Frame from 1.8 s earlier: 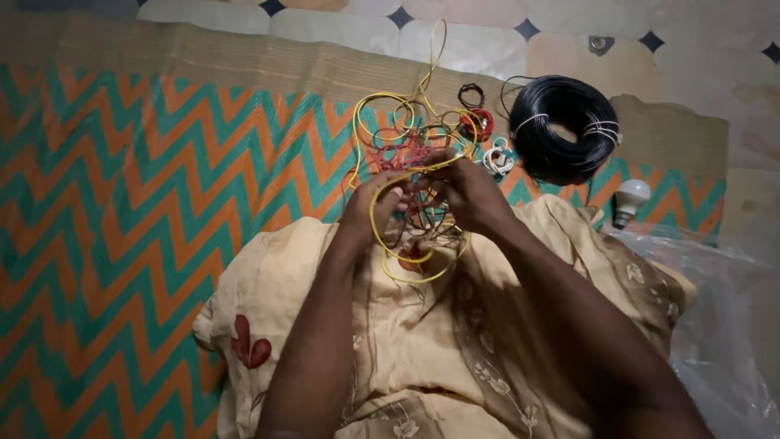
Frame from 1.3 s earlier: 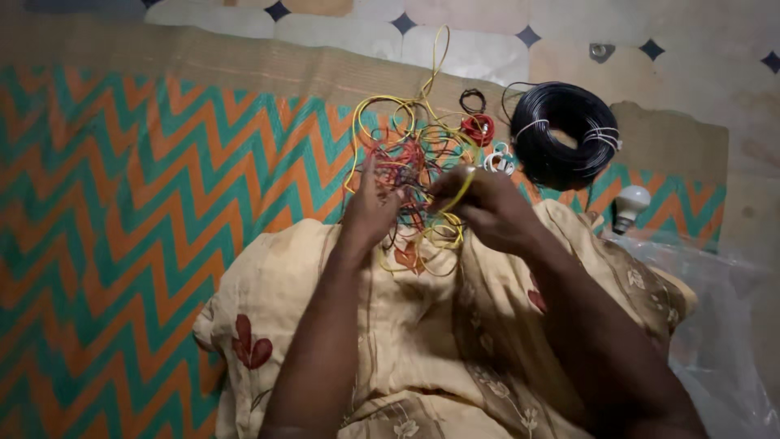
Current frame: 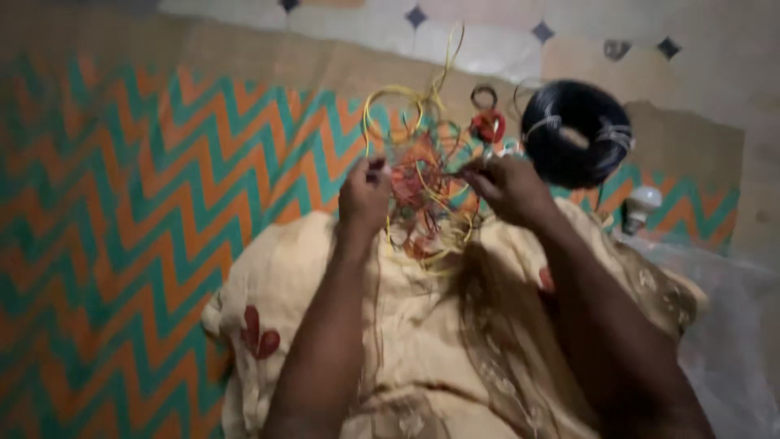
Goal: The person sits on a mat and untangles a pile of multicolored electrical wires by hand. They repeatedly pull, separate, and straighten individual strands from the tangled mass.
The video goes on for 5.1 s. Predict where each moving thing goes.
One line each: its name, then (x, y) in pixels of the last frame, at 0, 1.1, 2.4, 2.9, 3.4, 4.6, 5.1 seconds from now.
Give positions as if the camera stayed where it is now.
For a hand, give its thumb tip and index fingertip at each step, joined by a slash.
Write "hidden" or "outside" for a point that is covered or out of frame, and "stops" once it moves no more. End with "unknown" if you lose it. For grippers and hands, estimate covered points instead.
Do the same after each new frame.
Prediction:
tangle of multicolored wires: (420, 183) (418, 169) (411, 174) (410, 167) (415, 162) stops
left hand: (387, 169)/(382, 157) (413, 194)/(419, 198) (319, 147)/(332, 145) (462, 236)/(467, 230) (390, 168)/(416, 161) (408, 179)/(417, 155) (418, 183)/(436, 161)
right hand: (466, 175)/(463, 171) (484, 147)/(481, 141) (485, 225)/(468, 219) (457, 203)/(458, 205) (458, 228)/(448, 229) (415, 238)/(417, 242) (427, 189)/(424, 190)

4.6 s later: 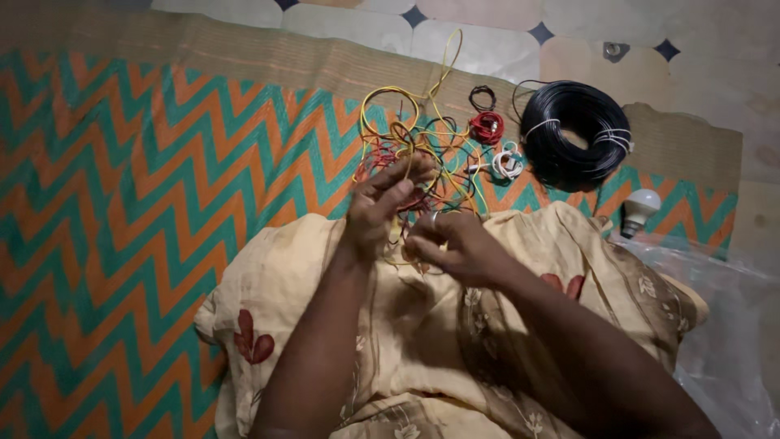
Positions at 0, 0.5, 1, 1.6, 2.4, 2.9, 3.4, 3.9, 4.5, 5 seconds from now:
tangle of multicolored wires: (414, 165) (408, 164) (410, 166) (407, 181) (408, 168) (408, 183) (412, 183) (410, 171) (406, 181) (405, 183)
left hand: (406, 183)/(416, 160) (417, 188)/(435, 166) (372, 180)/(406, 169) (327, 156)/(346, 153) (389, 168)/(430, 165) (320, 154)/(335, 148) (358, 159)/(376, 144) (367, 162)/(393, 152) (319, 155)/(335, 155) (303, 154)/(308, 146)
right hand: (413, 244)/(416, 247) (426, 194)/(422, 195) (417, 227)/(409, 208) (480, 281)/(469, 279) (443, 211)/(434, 202) (519, 212)/(494, 215) (512, 222)/(501, 192) (418, 210)/(411, 207) (511, 197)/(498, 188) (540, 171)/(536, 156)

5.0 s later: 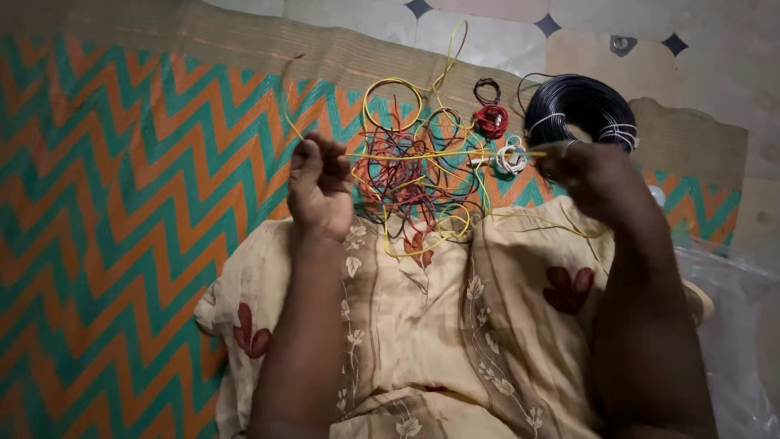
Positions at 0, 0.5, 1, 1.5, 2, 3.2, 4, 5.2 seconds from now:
tangle of multicolored wires: (409, 178) (416, 174) (415, 170) (418, 169) (413, 166) (406, 170) (413, 165) (424, 171)
left hand: (306, 146)/(312, 138) (398, 185)/(408, 179) (406, 193)/(417, 183) (386, 186)/(380, 176) (382, 163)/(405, 193) (466, 217)/(476, 203) (465, 227)/(476, 233) (418, 184)/(425, 179)
right hand: (546, 168)/(542, 153) (546, 175)/(539, 125) (487, 195)/(489, 173) (472, 165)/(471, 153) (528, 157)/(516, 154) (484, 192)/(477, 194) (478, 192)/(469, 190) (466, 164)/(471, 162)

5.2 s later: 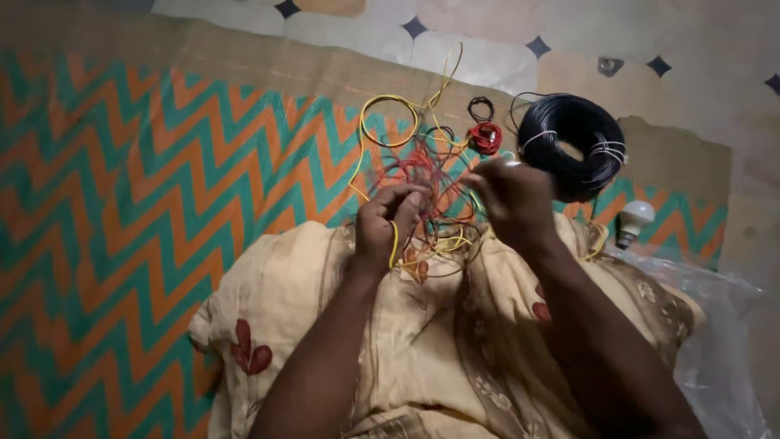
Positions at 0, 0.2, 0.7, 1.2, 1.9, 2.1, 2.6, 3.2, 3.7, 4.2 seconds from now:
left hand: (416, 196)/(423, 191) (418, 197)/(426, 192) (421, 200)/(423, 191) (420, 202)/(425, 188) (418, 206)/(418, 193) (422, 207)/(421, 196) (417, 204)/(412, 186) (411, 191)/(404, 183) (413, 194)/(407, 189) (411, 195)/(405, 190)
right hand: (464, 177)/(470, 175) (469, 180)/(468, 174) (492, 176)/(482, 175) (448, 206)/(450, 203) (487, 178)/(472, 185) (487, 174)/(473, 184) (495, 179)/(489, 201) (476, 191)/(468, 175) (459, 216)/(457, 207) (454, 186)/(451, 188)

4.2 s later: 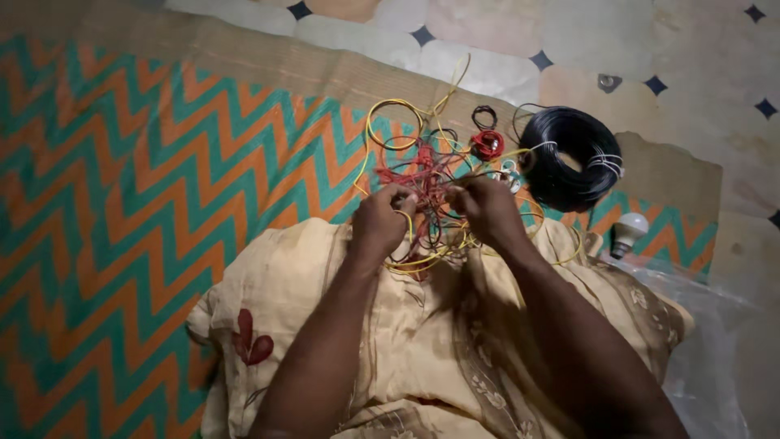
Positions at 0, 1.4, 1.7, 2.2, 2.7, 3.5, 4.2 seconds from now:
left hand: (414, 198)/(408, 194) (435, 207)/(434, 210) (427, 198)/(421, 203) (421, 194)/(417, 201) (420, 194)/(417, 198) (412, 189)/(408, 198) (388, 177)/(394, 183)
right hand: (456, 191)/(452, 193) (437, 197)/(436, 189) (433, 190)/(440, 190) (442, 193)/(450, 192) (437, 188)/(427, 191) (472, 171)/(466, 172) (458, 182)/(473, 179)

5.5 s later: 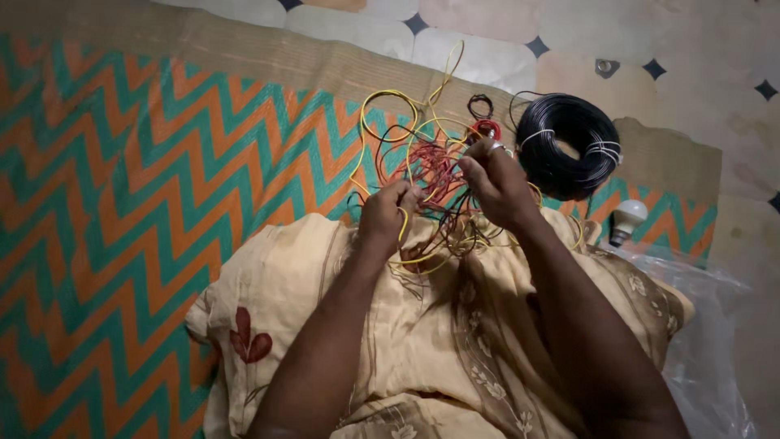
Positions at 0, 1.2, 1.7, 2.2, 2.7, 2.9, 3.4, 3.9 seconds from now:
left hand: (417, 187)/(414, 197) (415, 186)/(413, 200) (398, 172)/(396, 177) (403, 180)/(402, 189) (407, 182)/(403, 190) (434, 197)/(417, 200) (423, 200)/(410, 203) (420, 190)/(410, 204)
right hand: (464, 160)/(467, 164) (463, 176)/(458, 169) (513, 146)/(500, 135) (483, 151)/(477, 147) (456, 180)/(455, 153) (444, 179)/(445, 163) (454, 165)/(457, 162) (457, 161)/(466, 161)

